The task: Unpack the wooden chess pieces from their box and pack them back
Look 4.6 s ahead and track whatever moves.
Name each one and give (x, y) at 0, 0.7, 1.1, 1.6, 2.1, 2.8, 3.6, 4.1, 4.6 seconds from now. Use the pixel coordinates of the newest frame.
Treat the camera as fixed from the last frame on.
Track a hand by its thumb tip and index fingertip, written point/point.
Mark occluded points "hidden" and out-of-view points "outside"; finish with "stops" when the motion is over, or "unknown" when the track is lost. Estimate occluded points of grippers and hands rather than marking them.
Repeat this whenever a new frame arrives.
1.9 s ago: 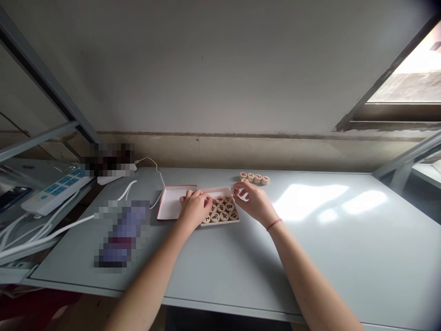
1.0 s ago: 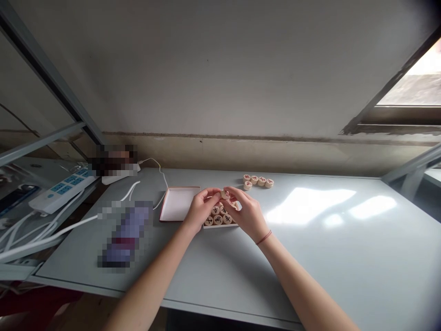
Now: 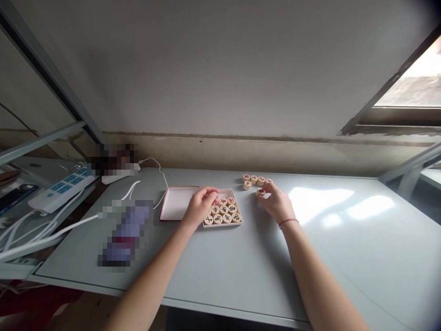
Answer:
round wooden chess piece: (260, 197) (256, 189) stops
round wooden chess piece with red character: (262, 192) (256, 184) stops
round wooden chess piece: hidden hidden hidden hidden (231, 198) (266, 201) (265, 201) (265, 201) (263, 195)
round wooden chess piece with red character: hidden hidden hidden hidden (221, 195) (267, 196) (267, 195) (267, 195) (264, 191)
left hand: (216, 193)/(219, 194) (215, 193)/(217, 194) (218, 196)/(218, 199) (223, 201)/(221, 204) (226, 194)/(227, 193) (221, 195)/(222, 186) (228, 202)/(230, 184) (226, 204)/(228, 185) (223, 202)/(229, 202)
right hand: (260, 194)/(262, 193) (256, 190)/(256, 189) (250, 188)/(249, 186) (228, 198)/(228, 202) (229, 200)/(224, 193) (266, 201)/(264, 199) (265, 197)/(264, 200) (265, 200)/(263, 201) (264, 194)/(265, 191)

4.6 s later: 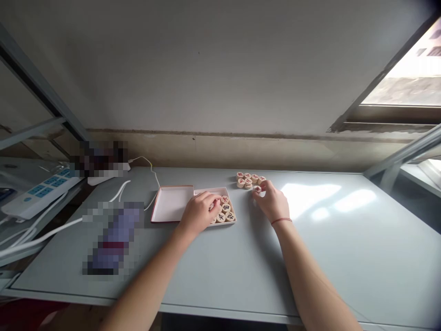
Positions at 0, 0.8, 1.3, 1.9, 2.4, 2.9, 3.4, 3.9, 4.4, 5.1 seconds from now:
round wooden chess piece: hidden hidden hidden hidden hidden (229, 191) (275, 182) (264, 188) stops
round wooden chess piece with red character: hidden hidden hidden hidden hidden (221, 191) (211, 188) (221, 191) (227, 193) (265, 187)
left hand: (217, 201)/(222, 201) (217, 202)/(222, 203) (218, 203)/(223, 205) (222, 198)/(220, 203) (226, 199)/(225, 196) (224, 190)/(225, 190) (218, 189)/(216, 182) (227, 195)/(224, 185) (223, 199)/(229, 183) (226, 201)/(231, 197)
right hand: (257, 191)/(258, 189) (257, 188)/(257, 186) (251, 188)/(249, 181) (227, 195)/(224, 196) (228, 195)/(224, 197) (226, 199)/(223, 191) (272, 183)/(274, 179) (261, 185)/(262, 185) (224, 201)/(224, 193) (263, 188)/(266, 190)

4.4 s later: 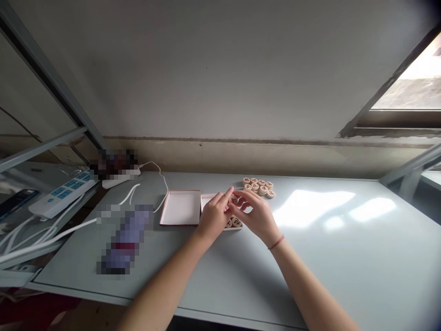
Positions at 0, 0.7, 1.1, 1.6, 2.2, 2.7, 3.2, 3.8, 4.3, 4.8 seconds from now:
round wooden chess piece with red character: (234, 198) (273, 193) stops
round wooden chess piece with black character: hidden hidden hidden hidden hidden (232, 206) (229, 206) (248, 198) stops
round wooden chess piece with black character: hidden hidden hidden hidden hidden (213, 201) (217, 202) (211, 197) (221, 204) (248, 196)
left hand: (230, 204)/(236, 188) (233, 206)/(239, 202) (235, 208)/(240, 208) (198, 195)/(206, 197) (209, 210)/(210, 215) (214, 205)/(217, 203) (222, 200)/(221, 202) (217, 201)/(212, 192) (223, 204)/(221, 202) (212, 200)/(215, 199)
right hand: (231, 205)/(231, 198) (271, 194)/(274, 196) (271, 195)/(271, 194) (236, 200)/(233, 199) (229, 204)/(234, 216) (230, 206)/(230, 198) (227, 210)/(224, 203) (247, 199)/(249, 194) (226, 210)/(219, 203) (247, 200)/(246, 200)

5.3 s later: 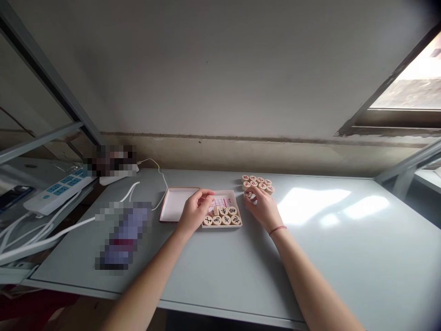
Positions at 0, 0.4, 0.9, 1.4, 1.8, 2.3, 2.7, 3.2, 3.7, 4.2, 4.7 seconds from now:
round wooden chess piece with black character: hidden hidden hidden hidden hidden (229, 207) (232, 200) (254, 200) stops
round wooden chess piece with black character: hidden hidden hidden hidden hidden (217, 201) (215, 198) (205, 192) (218, 202) (256, 191) (256, 195)
left hand: (212, 197)/(214, 197) (212, 197)/(215, 197) (219, 209)/(214, 212) (212, 208)/(213, 209) (213, 209)/(212, 215) (218, 203)/(219, 201) (217, 198)/(216, 196) (211, 195)/(208, 185) (222, 206)/(223, 193) (225, 211)/(229, 198) (224, 211)/(231, 202)
right hand: (248, 198)/(246, 194) (246, 196)/(249, 194) (235, 197)/(236, 193) (232, 201)/(231, 200) (230, 202)/(230, 204) (226, 207)/(225, 196) (233, 201)/(233, 194) (255, 202)/(256, 202) (234, 200)/(233, 200) (253, 196)/(253, 190) (255, 199)/(253, 193)

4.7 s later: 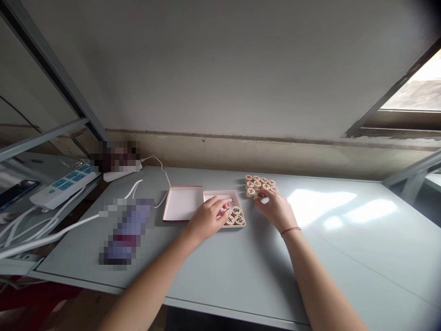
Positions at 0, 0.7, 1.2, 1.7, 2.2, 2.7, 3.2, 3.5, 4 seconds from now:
round wooden chess piece with black character: hidden hidden hidden hidden hidden hidden (239, 201) (255, 199) (265, 208)
round wooden chess piece with black character: hidden hidden hidden hidden hidden hidden (232, 197) (225, 195) (220, 194)
left hand: (228, 211)/(234, 202) (226, 212)/(233, 205) (225, 210)/(231, 206) (223, 207)/(224, 206) (226, 209)/(223, 214) (227, 207)/(227, 208) (236, 194)/(238, 197) (226, 194)/(227, 192) (226, 197)/(224, 188)
right hand: (259, 199)/(256, 194) (259, 199)/(259, 196) (259, 199)/(261, 196) (250, 194)/(252, 194) (232, 203)/(236, 213) (236, 198)/(237, 211) (237, 206)/(236, 199) (251, 202)/(252, 200) (263, 208)/(264, 206)

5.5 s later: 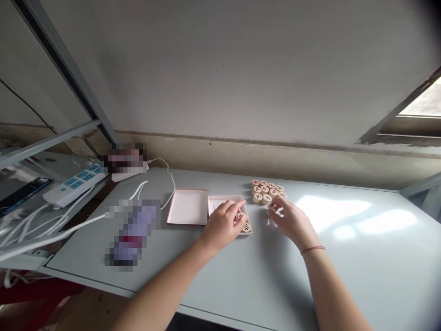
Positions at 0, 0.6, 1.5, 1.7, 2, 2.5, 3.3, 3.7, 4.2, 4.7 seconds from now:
round wooden chess piece with black character: (272, 213) (272, 213) (281, 210) (281, 208) (276, 206) stops
round wooden chess piece with black character: (273, 208) (274, 208) (283, 205) (283, 203) (277, 201) stops
round wooden chess piece with black character: hidden hidden hidden hidden hidden hidden hidden (247, 207) (285, 203) (283, 212)
left hand: (243, 216)/(247, 204) (242, 217)/(248, 210) (241, 215)/(247, 214) (240, 216)/(246, 214) (240, 215)/(245, 215) (242, 239)/(241, 212) (244, 216)/(239, 219) (240, 203)/(240, 203) (235, 202)/(237, 198) (241, 211)/(243, 200)
right hand: (273, 210)/(272, 209) (272, 213)/(271, 209) (281, 209)/(282, 207) (280, 206)/(280, 203) (275, 206)/(278, 201) (255, 204)/(256, 206) (245, 205)/(246, 217) (243, 214)/(242, 203) (283, 202)/(285, 197) (286, 210)/(288, 211)

